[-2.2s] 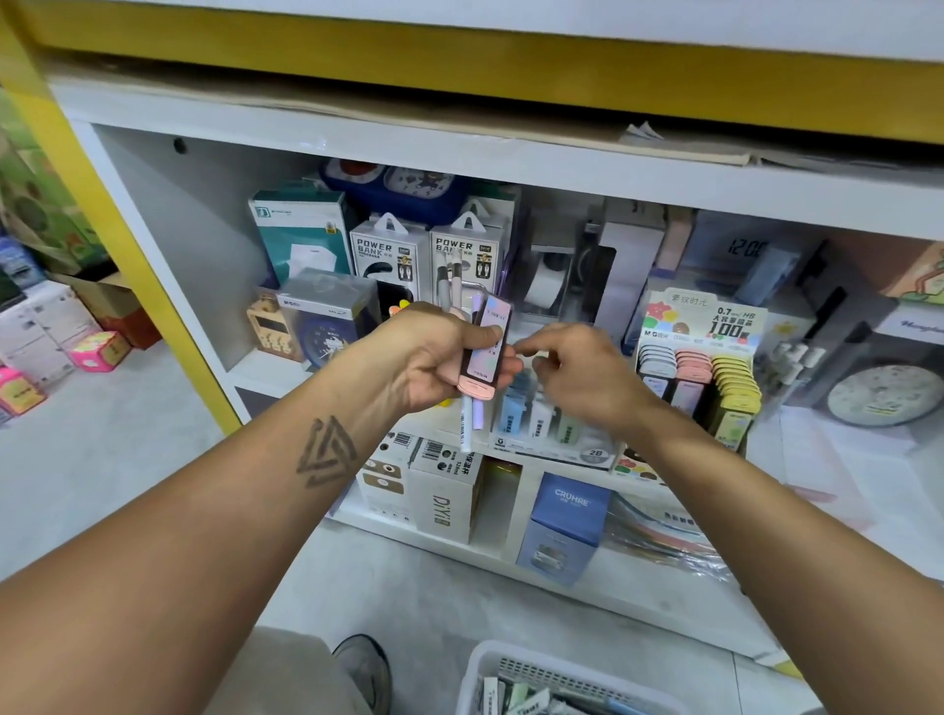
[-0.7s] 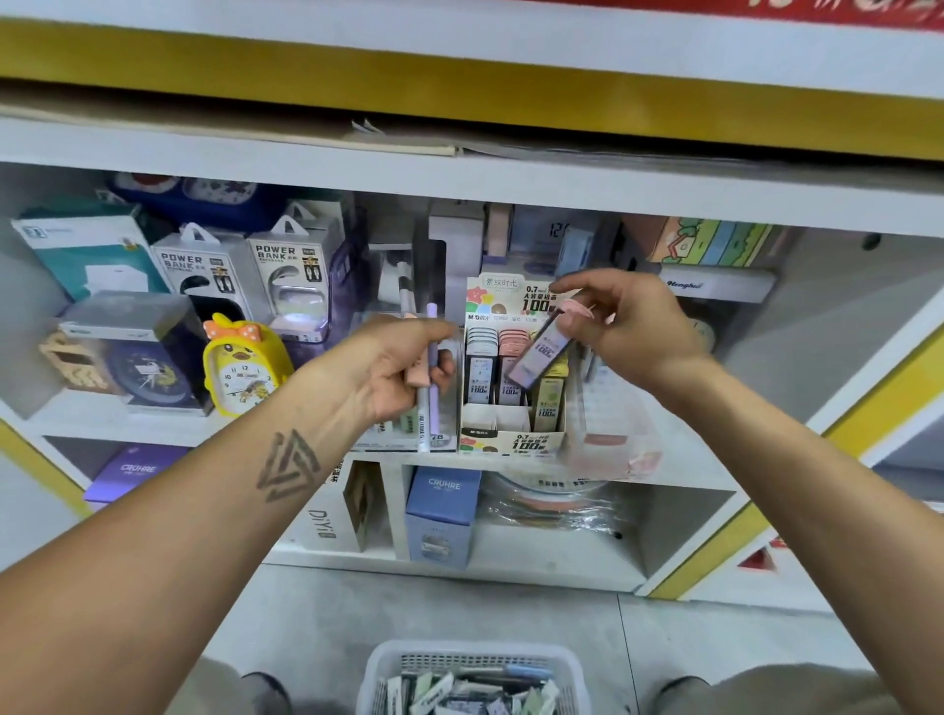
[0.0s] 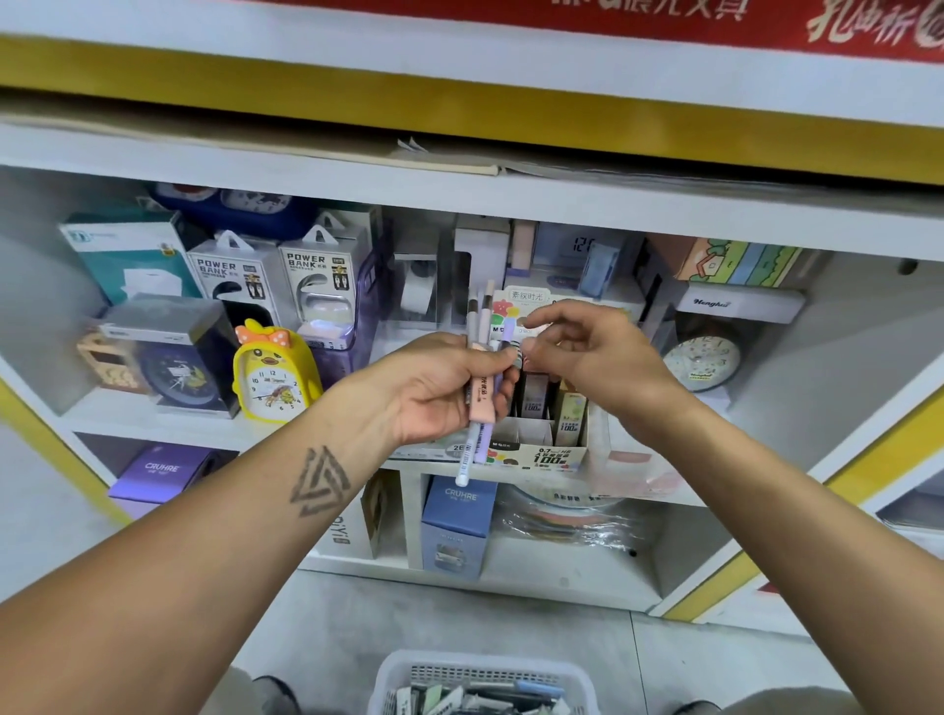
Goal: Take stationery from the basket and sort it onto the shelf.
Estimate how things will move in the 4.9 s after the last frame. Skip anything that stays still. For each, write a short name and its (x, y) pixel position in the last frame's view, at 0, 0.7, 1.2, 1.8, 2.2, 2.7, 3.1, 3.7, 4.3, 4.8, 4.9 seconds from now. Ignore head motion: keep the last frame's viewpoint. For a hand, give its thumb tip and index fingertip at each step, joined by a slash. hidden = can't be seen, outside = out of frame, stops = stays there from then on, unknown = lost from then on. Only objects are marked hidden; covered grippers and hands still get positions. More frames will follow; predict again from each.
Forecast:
pink eraser: (482, 394) (532, 358) (474, 397) (466, 400) (463, 419) (456, 426) hidden hidden hidden hidden hidden
purple mechanical pencil: (490, 398) (508, 383) (391, 361) (374, 380) (381, 385) (406, 378) (483, 384) (686, 348) (662, 366) (654, 370) (654, 370)
pale blue-grey mechanical pencil: (470, 435) (507, 408) (387, 387) (374, 407) (382, 411) (403, 403) (467, 406) (541, 416) (563, 411) (580, 439) (584, 441)
pale pink mechanical pencil: (485, 324) (481, 326) (367, 303) (360, 319) (369, 322) (389, 321) (467, 322) (538, 326) (559, 339) (579, 356) (586, 359)
grey mechanical pencil: (472, 327) (472, 326) (358, 303) (350, 316) (359, 319) (377, 318) (455, 317) (526, 328) (548, 340) (563, 356) (570, 359)
left hand: (516, 364)/(521, 360) (512, 346)/(530, 345) (397, 326)/(400, 328) (390, 347)/(392, 348) (399, 352)/(399, 350) (427, 343)/(431, 342) (503, 350)/(516, 346) (565, 358)/(575, 362) (581, 369)/(598, 369) (604, 392)/(613, 389) (610, 397)/(619, 394)
right hand: (520, 342)/(522, 325) (521, 355)/(535, 324) (493, 371)/(498, 370) (484, 371)/(478, 370) (471, 399)/(462, 395) (470, 379)/(462, 386) (511, 323)/(521, 322) (699, 304)/(702, 298) (668, 340)/(663, 344) (699, 390)/(687, 365) (687, 388)/(687, 364)

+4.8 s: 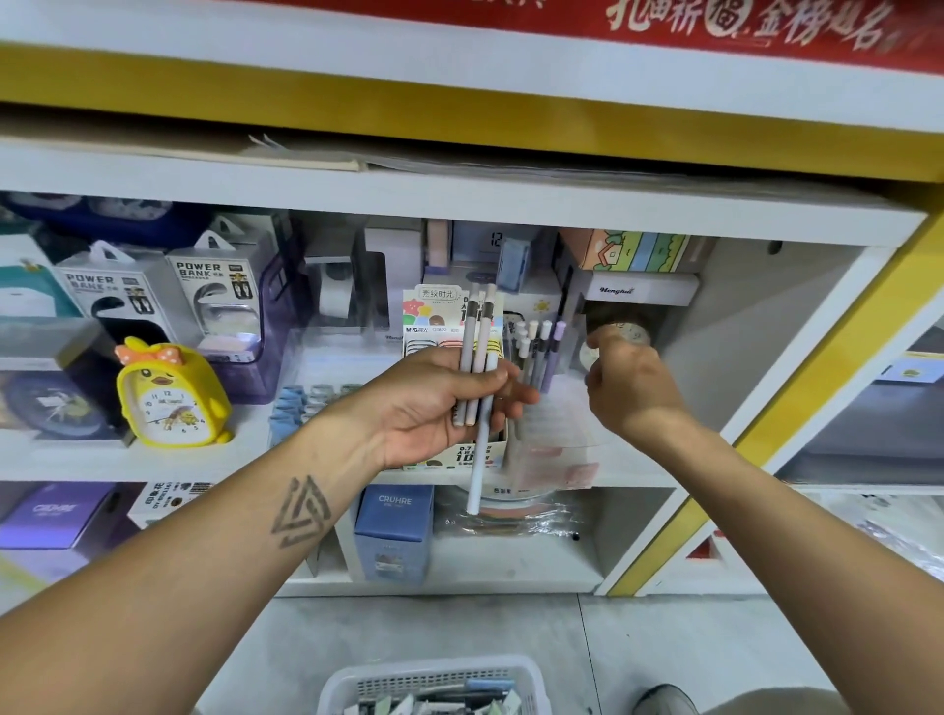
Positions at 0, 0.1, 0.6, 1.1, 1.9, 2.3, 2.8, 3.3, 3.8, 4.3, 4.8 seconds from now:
pale blue-grey mechanical pencil: (482, 435) (485, 437) (489, 427) (549, 349) (553, 371) (548, 370) (540, 374) stops
pale pink mechanical pencil: (482, 351) (490, 354) (519, 337) (469, 326) (483, 350) (488, 347) (507, 352) (556, 351) (531, 369) (529, 368) hidden
grey mechanical pencil: (468, 352) (473, 355) (487, 352) (443, 333) (460, 352) (461, 354) (475, 356) (471, 347) (474, 366) (499, 368) (541, 368)
left hand: (507, 386)/(519, 381) (513, 390)/(525, 386) (527, 382)/(546, 386) (475, 362)/(486, 359) (490, 373)/(505, 377) (492, 375)/(511, 378) (504, 381)/(526, 386) (492, 371)/(506, 379) (478, 365)/(503, 375) (505, 378)/(515, 377) (542, 455)/(528, 411)
right hand: (609, 375)/(598, 351) (597, 374)/(597, 350) (526, 349)/(525, 353) (603, 280)/(600, 290) (565, 320)/(571, 328) (557, 326)/(566, 333) (547, 304)/(543, 304) (568, 317)/(573, 306) (541, 345)/(546, 344) (545, 305)/(536, 300) (546, 339)/(558, 329)

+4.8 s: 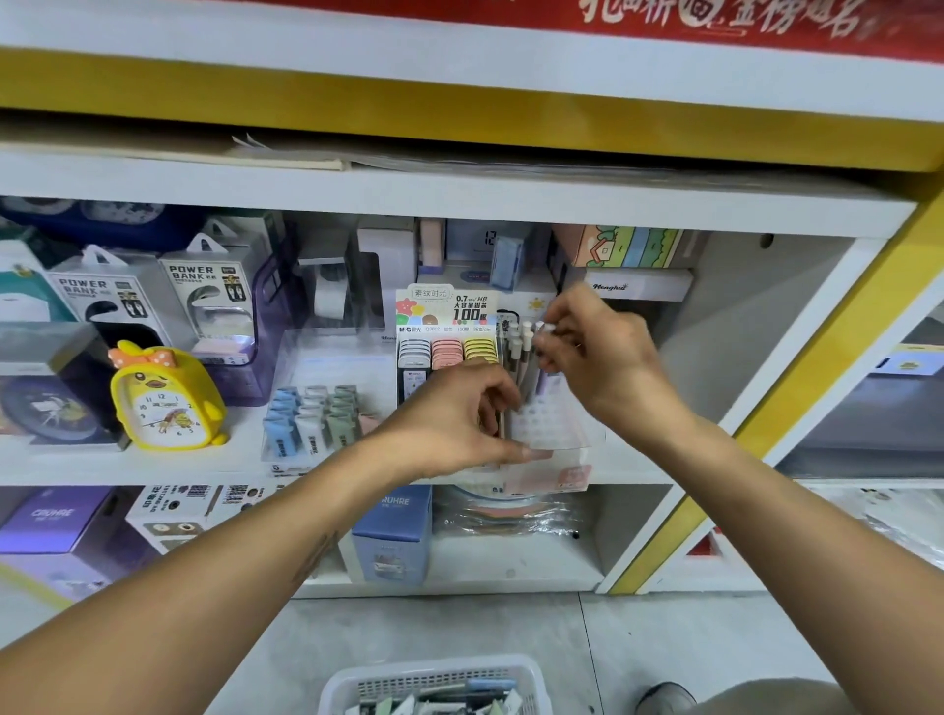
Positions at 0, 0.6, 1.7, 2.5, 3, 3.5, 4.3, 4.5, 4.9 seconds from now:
left hand: (535, 453)/(521, 408) (529, 450)/(518, 421) (454, 566)/(452, 562) outside outside outside outside outside outside
right hand: (539, 336)/(550, 326) (531, 356)/(539, 358) (502, 510)/(489, 524) outside outside outside outside outside outside

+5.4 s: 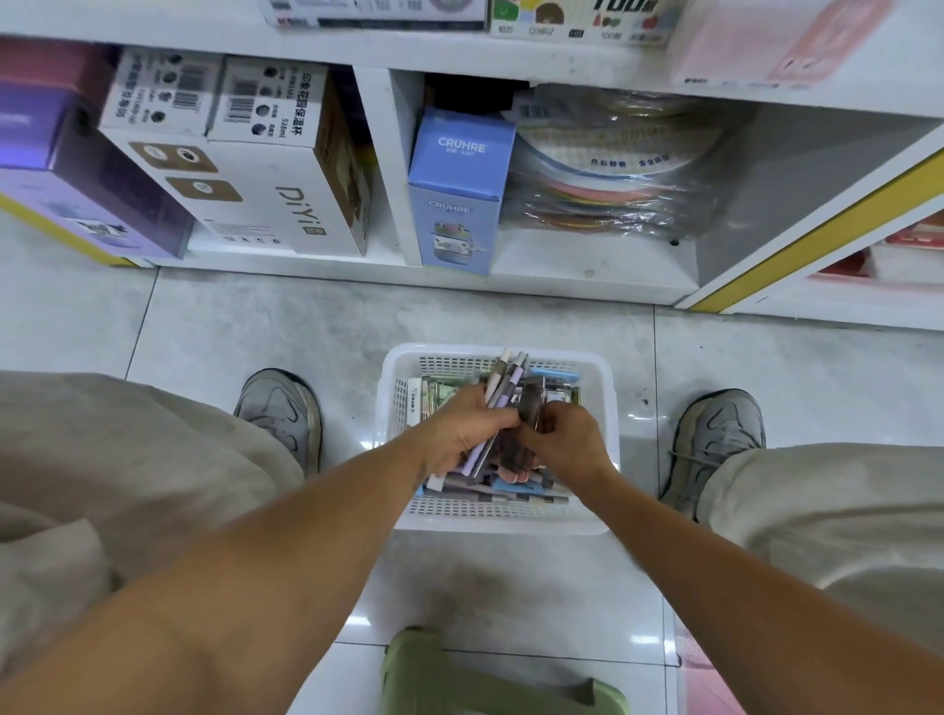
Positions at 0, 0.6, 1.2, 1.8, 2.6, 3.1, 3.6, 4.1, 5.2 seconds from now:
bunch of pastel mechanical pencils: (494, 408) (506, 354) outside outside outside outside outside outside outside
left hand: (518, 424)/(521, 417) (577, 379)/(565, 368) outside outside outside outside outside outside outside
right hand: (517, 425)/(529, 434) (542, 421)/(547, 396) outside outside outside outside outside outside outside

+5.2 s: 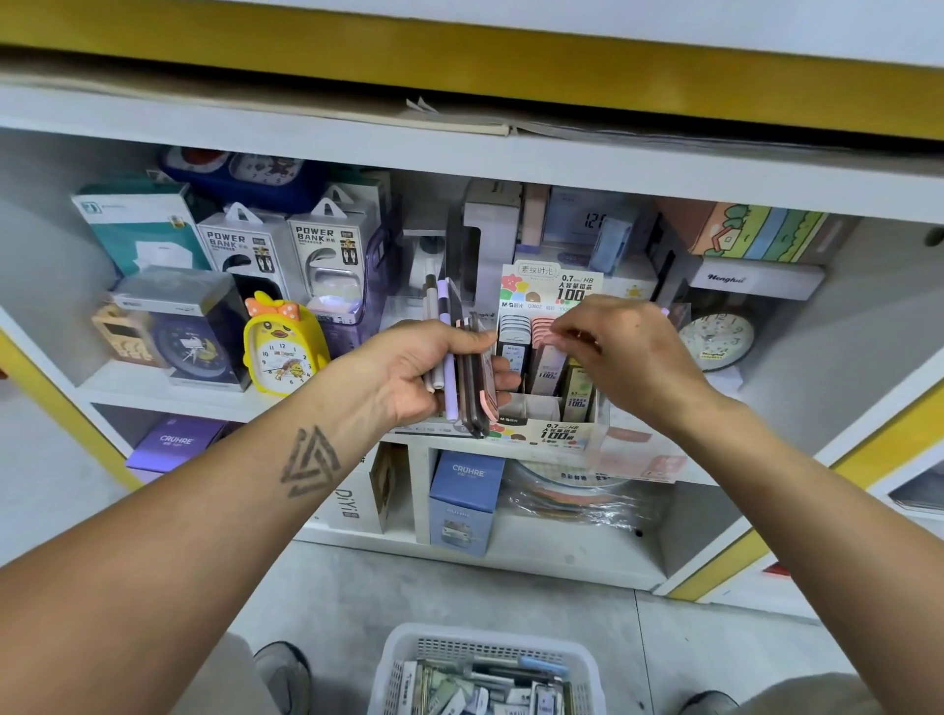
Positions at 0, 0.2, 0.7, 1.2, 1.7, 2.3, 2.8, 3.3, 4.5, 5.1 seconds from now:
bunch of pastel mechanical pencils: (441, 342) (442, 343) (473, 355) (437, 343) (442, 348) (460, 348) (416, 327) (416, 326) (481, 351) (413, 331)
pink-capped pencil lead case: (487, 376) (490, 377) (534, 394) (586, 327) (554, 360) (544, 376) (536, 390) stops
white-capped pencil lead case: hidden hidden hidden (477, 376) (483, 381) (509, 396) (558, 388) (526, 354) hidden hidden
white-capped pencil lead case: hidden hidden hidden (460, 347) (464, 350) (486, 348) (437, 327) (440, 326) (522, 346) (517, 343)
pink-capped pencil lead case: hidden hidden hidden hidden hidden (490, 401) (446, 377) (437, 383) (482, 425) (421, 398)
left hand: (495, 351)/(499, 352) (497, 352)/(503, 350) (528, 367)/(539, 370) (494, 345)/(501, 351) (501, 354)/(505, 356) (521, 367)/(530, 365) (472, 329)/(470, 336) (476, 333)/(477, 352) (531, 393)/(540, 400) (462, 357)/(465, 369)
right hand: (556, 338)/(555, 334) (551, 348)/(547, 343) (523, 405)/(521, 346) (569, 357)/(579, 259) (552, 336)/(554, 337) (531, 352)/(524, 328) (563, 339)/(556, 329) (527, 321)/(539, 310) (530, 295)/(549, 323) (545, 315)/(531, 292)

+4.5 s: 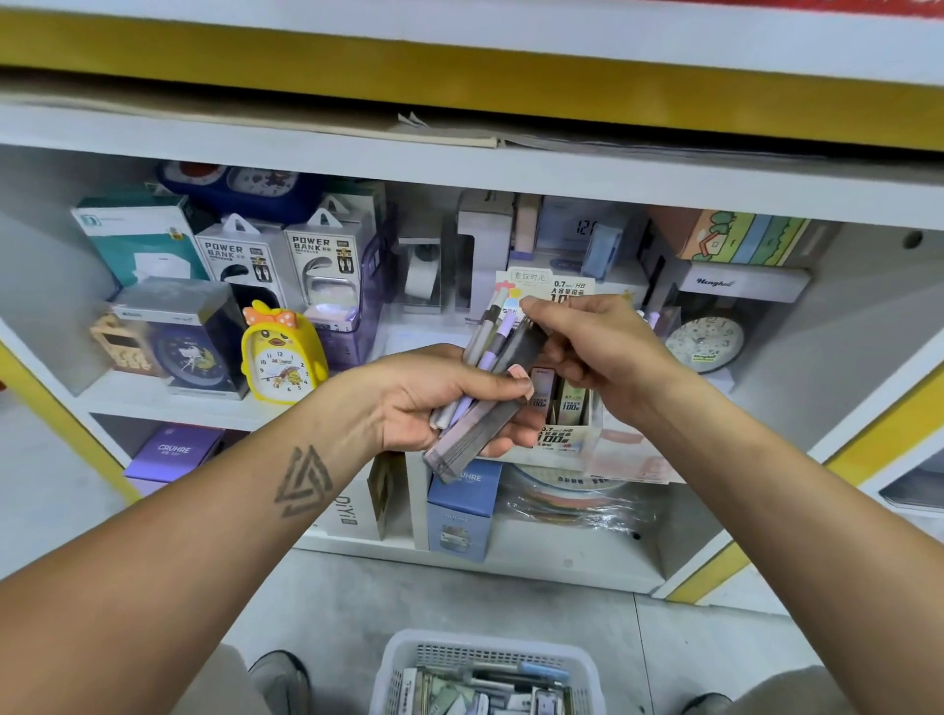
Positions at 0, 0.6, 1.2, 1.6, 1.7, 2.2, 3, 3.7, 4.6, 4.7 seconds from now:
bunch of pastel mechanical pencils: (476, 355) (410, 336) (429, 332) (457, 323) (446, 325) (406, 337) (410, 339) (478, 351) (442, 331) (424, 330)
white-capped pencil lead case: (516, 349) (508, 347) (502, 371) stops
pink-capped pencil lead case: (478, 427) (418, 402) (446, 396) (478, 385) (491, 366) (514, 355) (506, 381) (540, 389) stops
white eraser: hidden (442, 328) (464, 319) (507, 303) (491, 307) (434, 322) (445, 319) (518, 330) (514, 338) (496, 339)
left hand: (526, 396)/(535, 403) (459, 361)/(461, 373) (484, 352)/(493, 361) (506, 323)/(518, 344) (499, 326)/(505, 345) (444, 335)/(444, 344) (455, 337)/(448, 346) (524, 357)/(519, 364) (487, 342)/(492, 348) (474, 343)/(476, 348)
right hand: (524, 299)/(543, 327) (540, 319)/(525, 297) (508, 338)/(497, 332) (506, 348)/(512, 343) (522, 335)/(527, 330) (539, 316)/(548, 314) (506, 343)/(511, 349) (559, 330)/(556, 336) (558, 320)/(543, 327) (539, 324)/(525, 333)

